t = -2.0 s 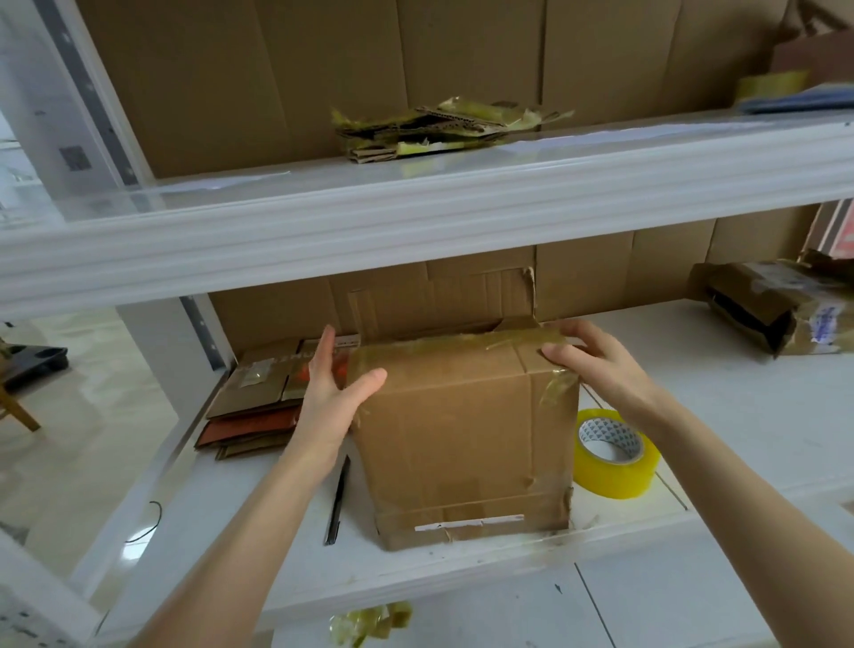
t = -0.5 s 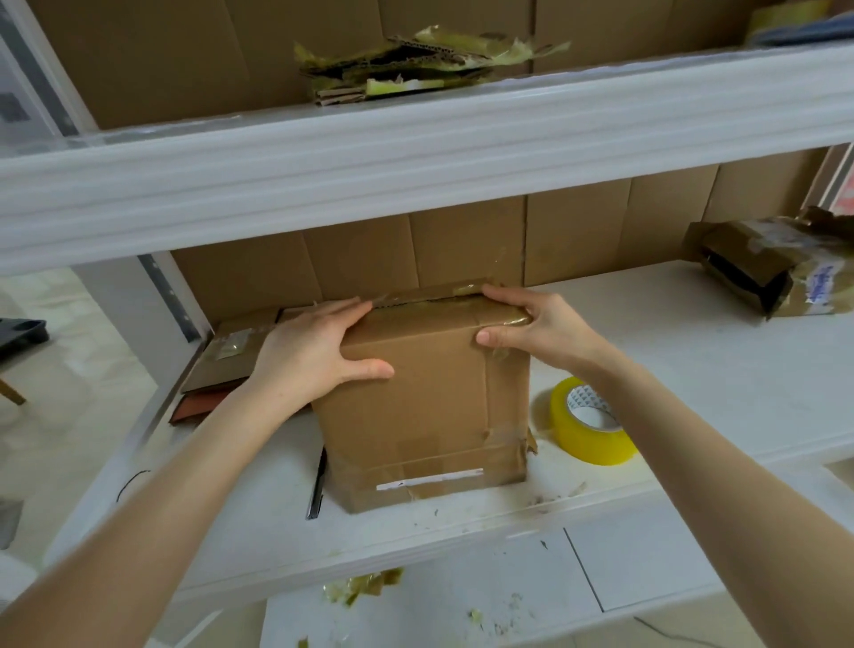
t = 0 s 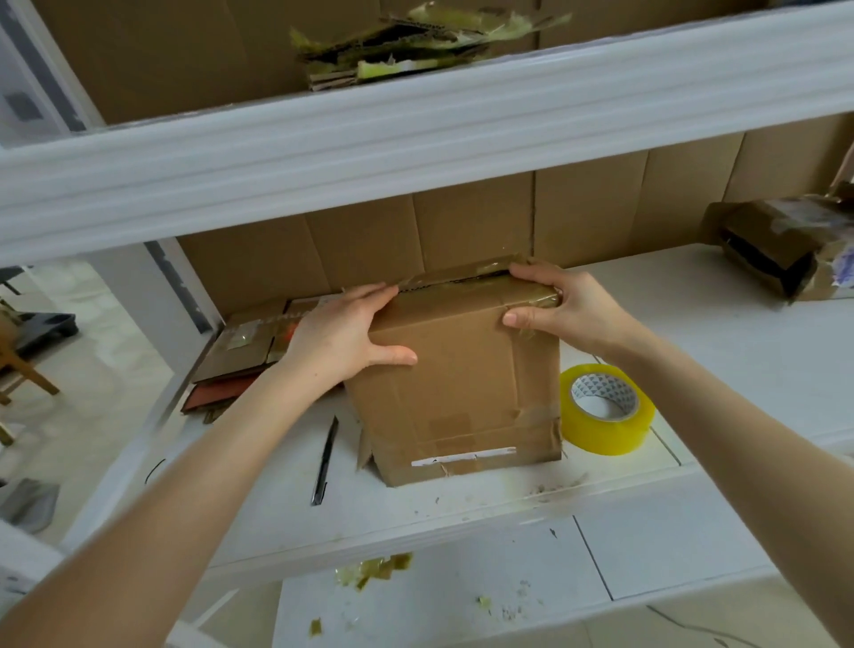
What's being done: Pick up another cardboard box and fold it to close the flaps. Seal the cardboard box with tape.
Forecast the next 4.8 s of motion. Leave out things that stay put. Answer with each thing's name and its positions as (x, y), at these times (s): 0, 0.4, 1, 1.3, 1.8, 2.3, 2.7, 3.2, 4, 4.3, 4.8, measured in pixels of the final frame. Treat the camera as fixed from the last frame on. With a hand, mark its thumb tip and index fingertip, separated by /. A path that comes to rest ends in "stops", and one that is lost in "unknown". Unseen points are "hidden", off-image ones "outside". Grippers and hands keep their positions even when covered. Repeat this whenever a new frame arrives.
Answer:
brown cardboard box: (456, 377) (433, 383) (470, 382) (500, 388) (484, 387) (487, 387) (493, 391) (492, 397) (483, 389) stops
yellow tape roll: (604, 408) (604, 408) (604, 408) (604, 408) (604, 408) (604, 408) (660, 408) (509, 276) (492, 277) (468, 277) (457, 280)
left hand: (419, 356)/(399, 279) (401, 353)/(379, 276) (446, 353)/(418, 282) (469, 368)/(436, 305) (472, 371)/(451, 309) (464, 381)/(457, 309) (462, 387)/(460, 313) (464, 395)/(445, 314) (427, 296)/(429, 307) (395, 313)/(400, 318) (341, 340)/(346, 340)
right hand: (501, 317)/(507, 264) (481, 325)/(488, 277) (519, 338)/(521, 296) (544, 338)/(543, 299) (528, 353)/(536, 296) (537, 353)/(544, 301) (627, 411)/(636, 399) (468, 236)/(483, 248) (443, 265)/(447, 243) (473, 276)/(474, 240) (431, 269)/(423, 221)

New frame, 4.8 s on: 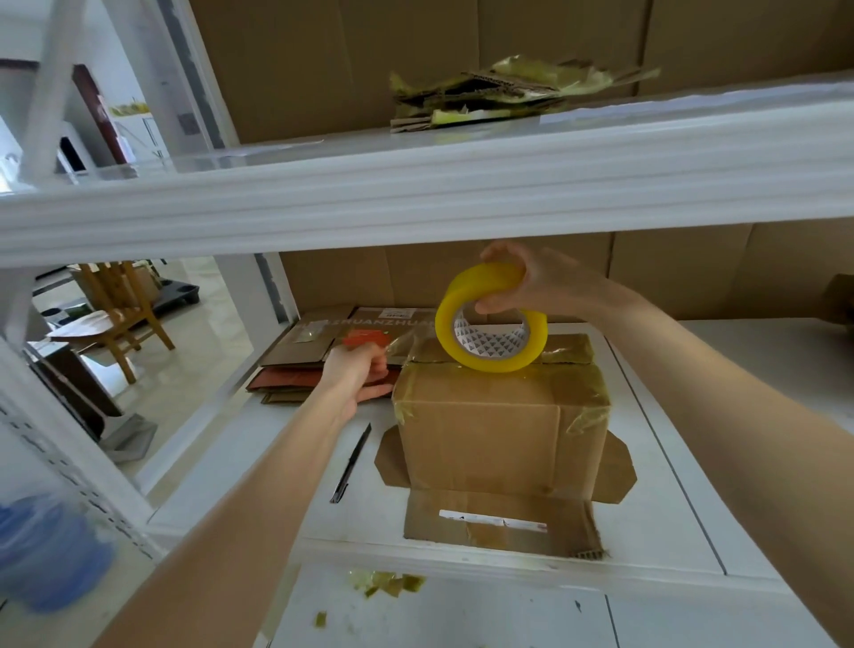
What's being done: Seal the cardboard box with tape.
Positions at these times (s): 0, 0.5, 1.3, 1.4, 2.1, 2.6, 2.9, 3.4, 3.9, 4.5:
brown cardboard box: (500, 434) (500, 434) (506, 431) (507, 434) (507, 436) (511, 436) (518, 433) (510, 434) (505, 432) (495, 426)
yellow tape roll: (491, 319) (478, 321) (531, 321) (567, 320) (553, 320) (680, 319) (749, 333) (731, 333) (779, 360) (717, 398)
left hand: (380, 355)/(385, 355) (400, 399)/(388, 402) (475, 407)/(439, 341) (475, 406)/(439, 338) (526, 417)/(486, 340) (522, 418)/(486, 342) (548, 421)/(509, 343) (614, 416)/(560, 337) (610, 415)/(579, 342) (597, 399)/(586, 338)
right hand: (468, 305)/(471, 258) (459, 312)/(464, 271) (506, 299)/(510, 278) (529, 297)/(531, 272) (558, 334)/(557, 299) (613, 294)/(626, 269) (641, 313)/(649, 284) (684, 338)/(670, 310) (707, 353)/(694, 318) (665, 399)/(668, 360)

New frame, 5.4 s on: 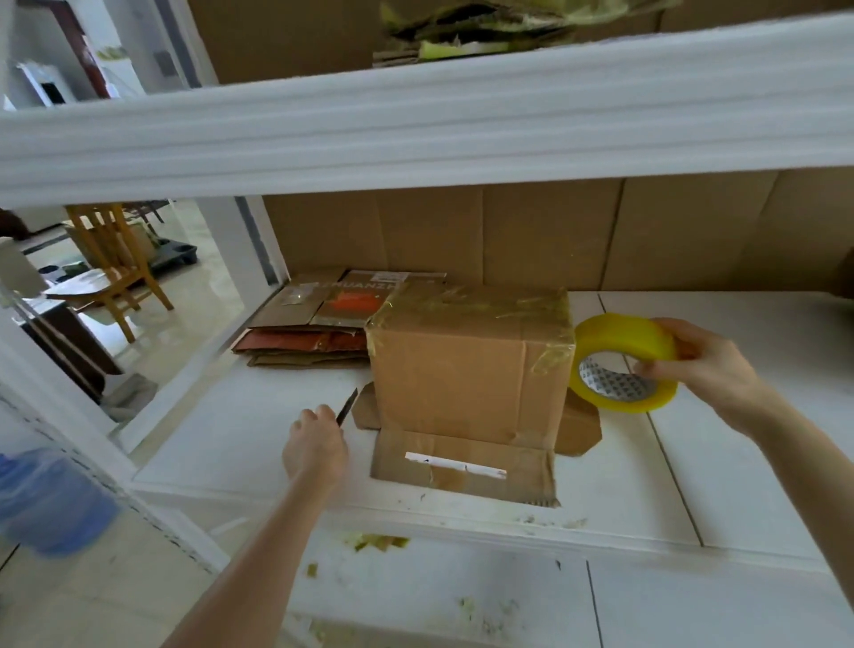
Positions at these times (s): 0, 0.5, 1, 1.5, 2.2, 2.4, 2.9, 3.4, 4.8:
yellow tape roll: (623, 363) (630, 376) (659, 373) (676, 403) (680, 398) (685, 397) (691, 392) (727, 405) (740, 458)
slim metal utility knife: (340, 417) (422, 307) (577, 330) (578, 327) (617, 333) (620, 336) (623, 376) (627, 412) (631, 454)
left hand: (336, 427)/(327, 421) (414, 330)/(405, 326) (569, 330)/(558, 334) (572, 332)/(559, 334) (599, 336)/(606, 322) (591, 340)/(602, 329) (574, 354)/(584, 347) (608, 424)/(614, 415) (511, 312)/(530, 303)
right hand: (633, 373)/(635, 332) (639, 321)/(628, 330) (638, 337)/(642, 337) (640, 354)/(634, 354) (655, 335)/(648, 344) (662, 335)/(656, 345) (671, 331)/(658, 340) (726, 340)/(724, 352) (665, 405)/(651, 389)

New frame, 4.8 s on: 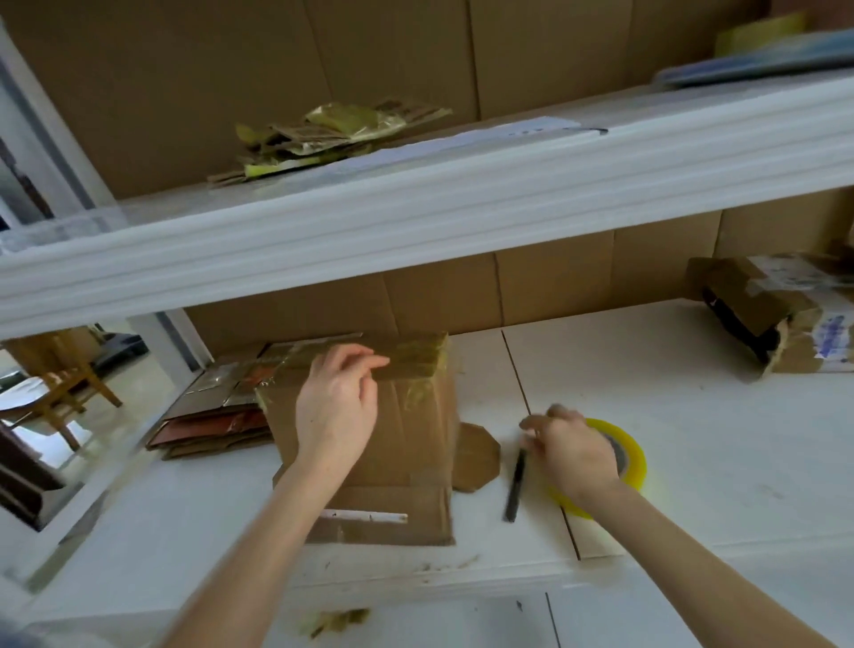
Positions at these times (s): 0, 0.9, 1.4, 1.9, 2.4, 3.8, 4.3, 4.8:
brown cardboard box: (374, 434) (332, 449) (339, 445) (328, 460) (426, 418) (416, 420) (424, 415) (424, 415)
slim metal utility knife: (515, 485) (515, 485) (515, 485) (515, 485) (515, 485) (508, 469) (393, 393) (279, 496)
left hand: (362, 374)/(380, 363) (344, 400)/(350, 371) (332, 453)/(311, 423) (384, 472)/(307, 450) (389, 377)/(352, 339) (389, 420)/(404, 382) (398, 415)/(404, 416) (279, 509)/(282, 526)
right hand: (526, 431)/(519, 417) (414, 377)/(428, 357) (392, 378)/(423, 335) (411, 416)/(433, 351) (451, 376)/(490, 337) (513, 487)/(526, 497) (414, 436)/(413, 464) (510, 371)/(509, 393)

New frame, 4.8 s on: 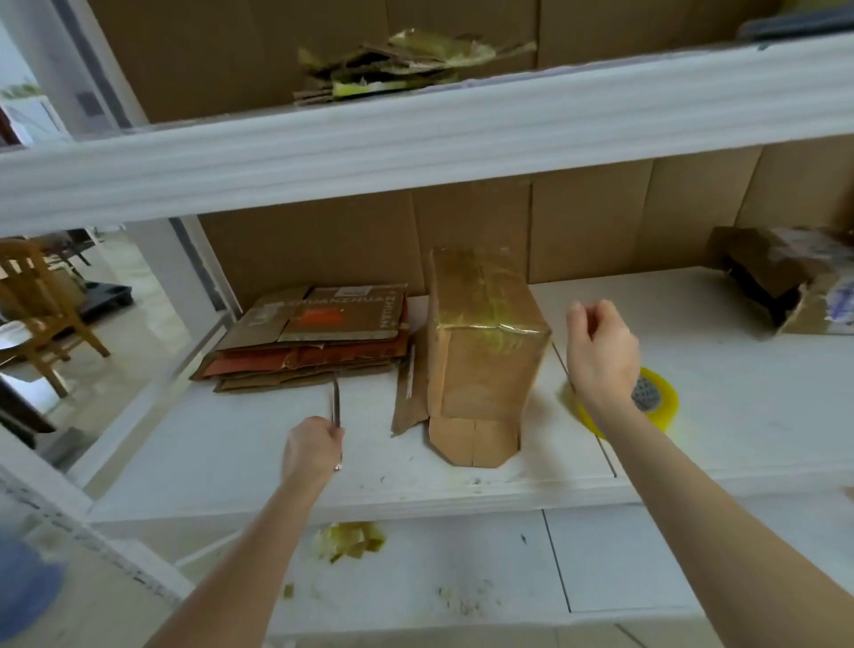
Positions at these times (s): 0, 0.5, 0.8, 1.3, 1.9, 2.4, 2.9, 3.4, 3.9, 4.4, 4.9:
yellow tape roll: (630, 399) (626, 395) (629, 370) (640, 376) (638, 392) (612, 405) (615, 358) (592, 342) (565, 348) (552, 338) (542, 338)
left hand: (335, 429)/(337, 445) (395, 353)/(393, 339) (607, 342)/(586, 285) (586, 313)/(583, 329) (473, 298)/(480, 317) (434, 302)/(441, 310) (427, 318)/(435, 320) (414, 316)/(421, 325) (415, 322)/(421, 330) (410, 349)/(409, 350) (472, 331)/(480, 303)
right hand: (579, 303)/(575, 324) (590, 401)/(606, 393) (617, 363)/(623, 372) (674, 398)/(631, 378) (646, 365)/(620, 384) (619, 376)/(605, 393) (596, 335)/(596, 322) (573, 321)/(577, 310) (540, 330)/(544, 323) (522, 324)/(529, 317) (516, 325)/(519, 319)

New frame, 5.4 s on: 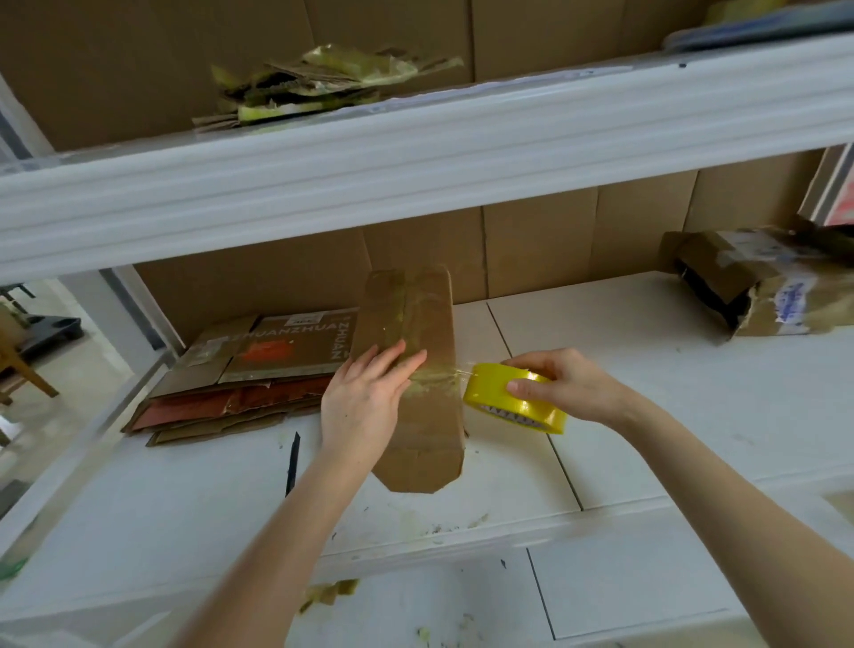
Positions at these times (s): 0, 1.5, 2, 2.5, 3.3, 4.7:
yellow tape roll: (515, 397) (537, 403) (538, 399) (536, 382) (552, 385) (564, 428)
slim metal utility knife: (292, 464) (280, 461) (503, 315) (457, 333) (483, 377) (476, 432)
left hand: (399, 380)/(414, 351) (274, 477)/(269, 484) (477, 330)/(472, 331) (434, 351)/(431, 357) (460, 402)/(469, 352) (451, 440)/(462, 423)
right hand: (505, 382)/(498, 368) (503, 363)/(497, 359) (504, 367)/(510, 348) (511, 359)/(513, 345) (513, 346)/(513, 351) (532, 365)/(530, 376)

